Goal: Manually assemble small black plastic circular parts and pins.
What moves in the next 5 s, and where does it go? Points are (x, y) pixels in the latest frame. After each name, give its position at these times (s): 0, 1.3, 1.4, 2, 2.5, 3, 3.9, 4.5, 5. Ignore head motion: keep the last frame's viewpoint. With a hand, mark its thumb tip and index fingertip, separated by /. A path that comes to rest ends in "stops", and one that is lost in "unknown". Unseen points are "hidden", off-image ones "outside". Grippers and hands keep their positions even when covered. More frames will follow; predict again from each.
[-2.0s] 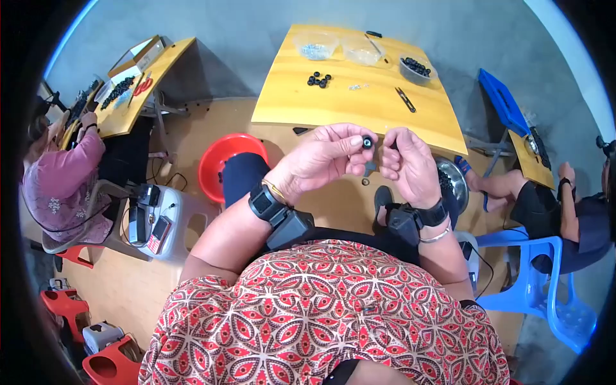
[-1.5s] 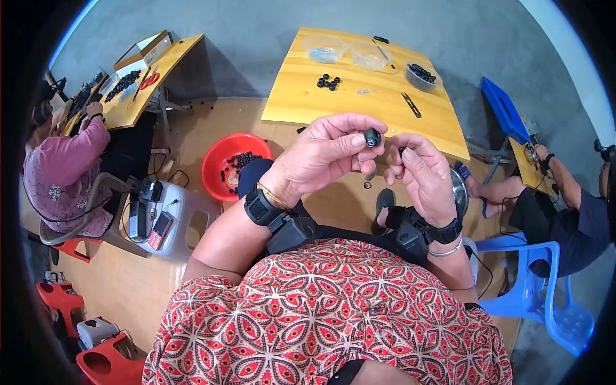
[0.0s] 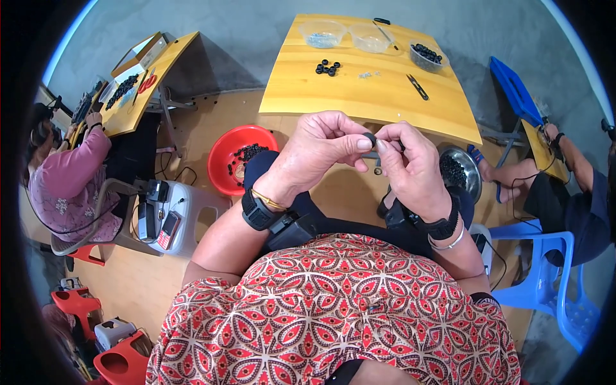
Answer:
round black plastic housing: (370, 140) (343, 114) (335, 109) (326, 109) (353, 117) stops
small black plastic pin insert: (400, 145) hidden hidden hidden (378, 113) (377, 120) (374, 117) (370, 122) (368, 121)
left hand: (361, 142)/(365, 137) (332, 112)/(345, 114) (325, 108)/(337, 110) (317, 109)/(330, 112) (343, 114)/(353, 117) stops
right hand: (380, 150)/(381, 143) (393, 98)/(394, 102) (391, 93)/(393, 101) (387, 86)/(389, 90) (359, 115)/(363, 113) (360, 125)/(358, 119) (384, 115)/(361, 108) (371, 127)/(371, 117) (369, 127)/(372, 119)

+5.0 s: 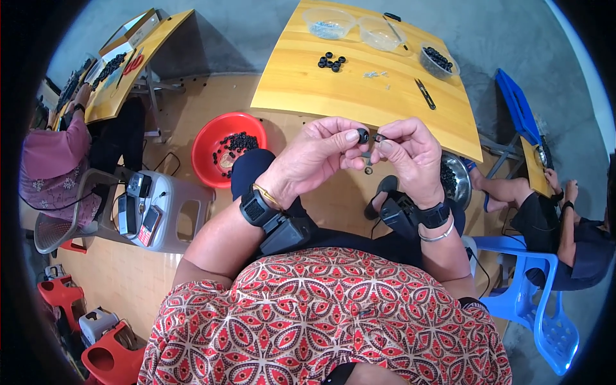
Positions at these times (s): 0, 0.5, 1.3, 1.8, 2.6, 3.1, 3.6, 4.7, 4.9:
round black plastic housing: (362, 136) (361, 137) (356, 146) (353, 147) (360, 139) (357, 138) (357, 140) (363, 149) (364, 146)
small black plastic pin insert: (379, 139) (372, 142) hidden hidden (369, 142) (366, 140) (365, 143) (367, 155) (367, 152)
left hand: (349, 131)/(363, 130) (350, 134)/(361, 132) (349, 139)/(354, 144) (347, 137)/(353, 147) (348, 132)/(359, 139) (346, 132)/(356, 139) (347, 133)/(355, 139) (356, 141)/(359, 151) (355, 136)/(362, 151)
right hand: (380, 146)/(384, 136) (370, 148)/(378, 143) (365, 156)/(368, 156) (364, 156)/(364, 151) (369, 147)/(372, 140) (372, 145)/(372, 141) (369, 146)/(370, 144) (364, 161)/(356, 141) (366, 155)/(359, 138)

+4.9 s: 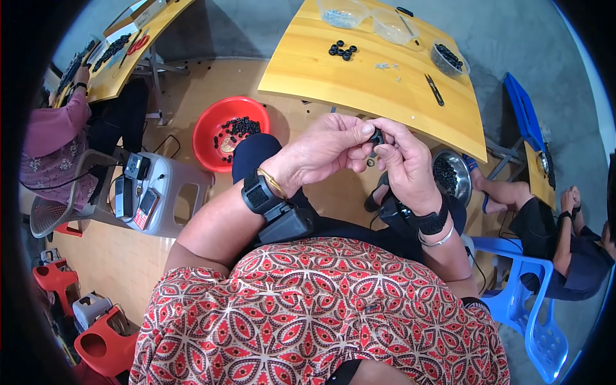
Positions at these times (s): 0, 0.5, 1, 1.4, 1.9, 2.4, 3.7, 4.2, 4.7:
round black plastic housing: (375, 136) (372, 130) (379, 138) (379, 130) (379, 132) (381, 138) (401, 133) (399, 135) (394, 136)
small black plastic pin insert: (378, 141) hidden hidden hidden hidden (379, 147) (404, 139) (408, 139) hidden
left hand: (368, 124)/(374, 140) (371, 128)/(378, 139) (373, 133)/(378, 147) (369, 126)/(373, 142) (368, 128)/(373, 142) (411, 183)/(405, 133) (391, 122)/(396, 136) (389, 127)/(397, 133) (387, 131)/(394, 135)
right hand: (377, 145)/(372, 127) (372, 142)/(368, 124) (365, 149)/(364, 126) (367, 143)/(369, 124) (374, 144)/(367, 125) (358, 151)/(374, 125) (394, 148)/(397, 119) (398, 145)/(411, 136) (394, 147)/(402, 145)

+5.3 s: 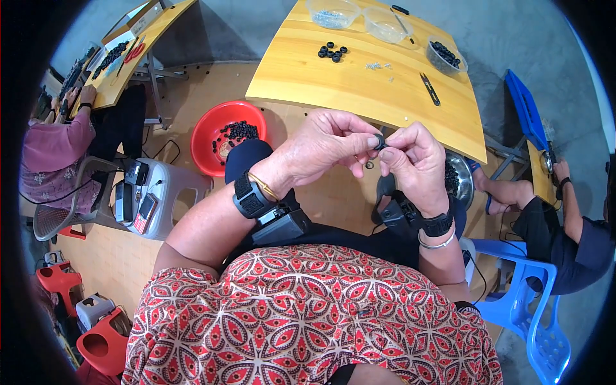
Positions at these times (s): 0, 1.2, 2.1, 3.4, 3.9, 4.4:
small black plastic pin insert: hidden (375, 153) (379, 154) (383, 148) stops
left hand: (372, 139)/(379, 140) (370, 141)/(377, 145) (372, 142)/(380, 133) (360, 134)/(372, 139) (360, 132)/(372, 136) unknown
right hand: (380, 151)/(390, 149) (372, 160)/(385, 156) (372, 164)/(375, 137) (383, 153)/(390, 146) (384, 152)/(390, 146) (384, 149)/(388, 141)

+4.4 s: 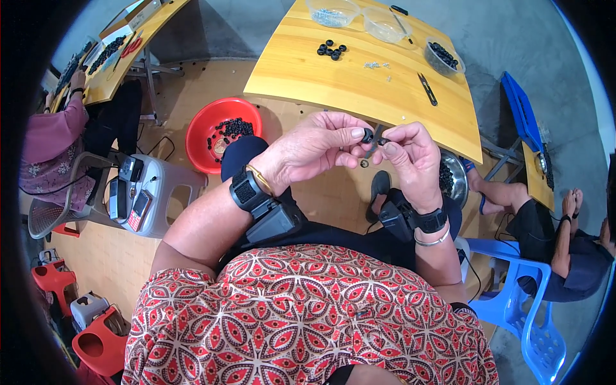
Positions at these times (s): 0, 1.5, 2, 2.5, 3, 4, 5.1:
round black plastic housing: hidden (368, 136) (365, 134) (366, 134) (367, 136) (370, 144) (367, 149)
right hand: (384, 147)/(388, 140) (369, 147)/(379, 142) (376, 141)/(381, 136) (377, 140)/(380, 138) (373, 141)/(380, 141) (364, 155)/(360, 134) (352, 160)/(350, 137)

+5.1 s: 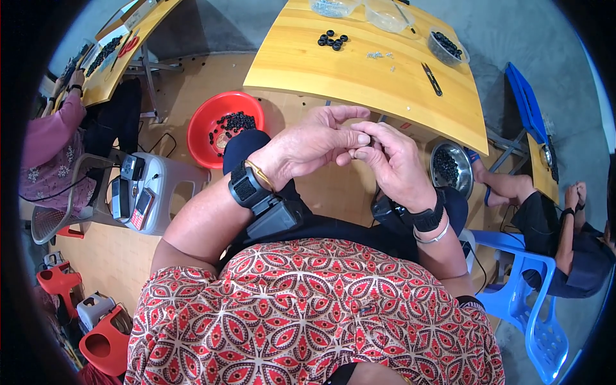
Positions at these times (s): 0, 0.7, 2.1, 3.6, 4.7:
round black plastic housing: (372, 141) (369, 132) (390, 74) stops
left hand: (361, 134)/(369, 119) (361, 127)/(369, 130) (411, 101)/(408, 63) (390, 73)/(391, 84) (412, 101)/(402, 75)
right hand: (357, 153)/(354, 128) (360, 149)/(359, 123) (380, 85)/(386, 66) (378, 86)/(381, 68) (372, 81)/(380, 72)

